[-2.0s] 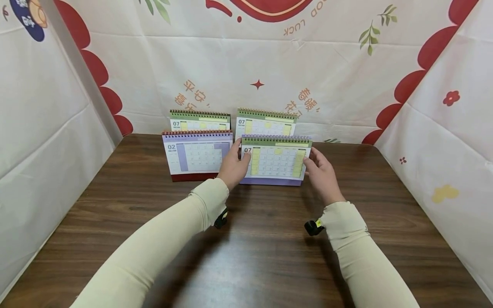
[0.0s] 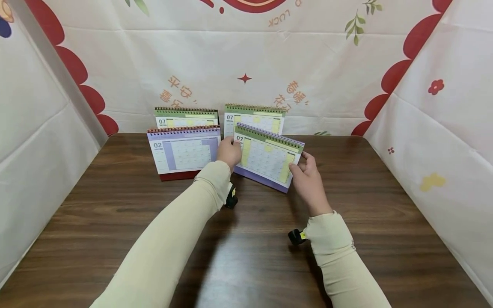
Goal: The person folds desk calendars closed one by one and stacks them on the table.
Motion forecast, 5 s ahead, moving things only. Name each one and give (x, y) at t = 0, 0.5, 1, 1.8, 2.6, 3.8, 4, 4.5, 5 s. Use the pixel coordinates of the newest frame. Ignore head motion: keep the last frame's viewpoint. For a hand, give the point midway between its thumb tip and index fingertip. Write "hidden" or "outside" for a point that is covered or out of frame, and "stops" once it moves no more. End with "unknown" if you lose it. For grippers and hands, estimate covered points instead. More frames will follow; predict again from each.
left hand: (247, 141) (245, 130) (245, 127) unknown
right hand: (305, 156) (301, 159) (300, 160) (302, 157) (302, 157) (299, 165) (299, 166) (300, 165) (298, 160)

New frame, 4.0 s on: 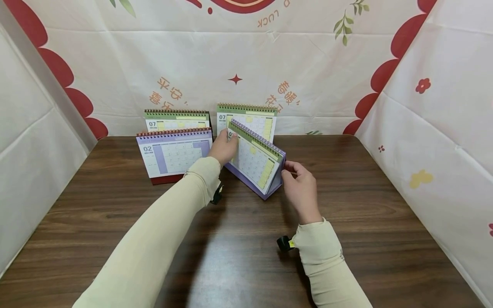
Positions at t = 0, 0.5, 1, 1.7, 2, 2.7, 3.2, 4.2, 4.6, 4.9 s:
right hand: (291, 166) (292, 165) (290, 160) (291, 161) (286, 154) (285, 150) (286, 149) (285, 153) stops

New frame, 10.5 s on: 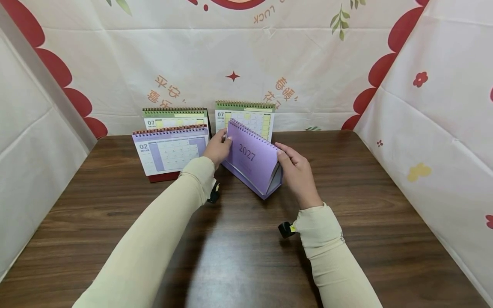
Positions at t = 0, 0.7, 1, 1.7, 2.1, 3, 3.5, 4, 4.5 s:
purple 2027 desk calendar: (252, 158) (252, 159) (252, 159) (253, 159) (257, 159) (245, 163) (241, 168) (237, 166) (234, 164)
left hand: (239, 132) (238, 133) (238, 133) (238, 134) (240, 136) (219, 147) (216, 154) (209, 153) (205, 152)
right hand: (285, 147) (282, 151) (282, 151) (286, 163) (295, 157) (286, 153) (284, 152) (279, 152) (276, 149)

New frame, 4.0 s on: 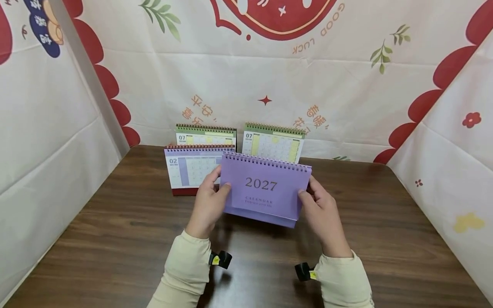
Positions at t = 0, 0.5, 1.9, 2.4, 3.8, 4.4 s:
purple 2027 desk calendar: (263, 190) (261, 187) (258, 178) (262, 178) (262, 179) (272, 175)
right hand: (308, 180) (306, 177) (307, 184) (309, 182) (310, 181) (319, 180)

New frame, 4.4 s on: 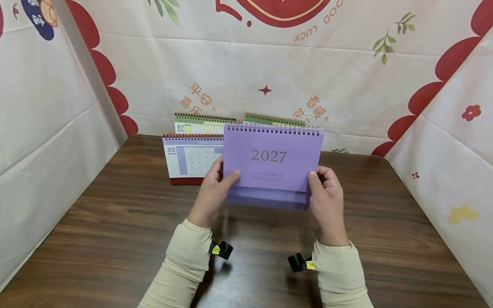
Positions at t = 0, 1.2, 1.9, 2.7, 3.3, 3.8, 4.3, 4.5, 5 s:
purple 2027 desk calendar: (271, 166) (271, 171) (268, 169) (270, 170) (274, 170) (272, 171) (269, 186) (267, 192) (265, 204)
left hand: (244, 163) (245, 166) (243, 166) (245, 166) (248, 166) (246, 165) (244, 175) (244, 183) (245, 190)
right hand: (318, 171) (319, 165) (311, 169) (312, 171) (316, 172) (313, 173) (311, 185) (307, 191) (306, 199)

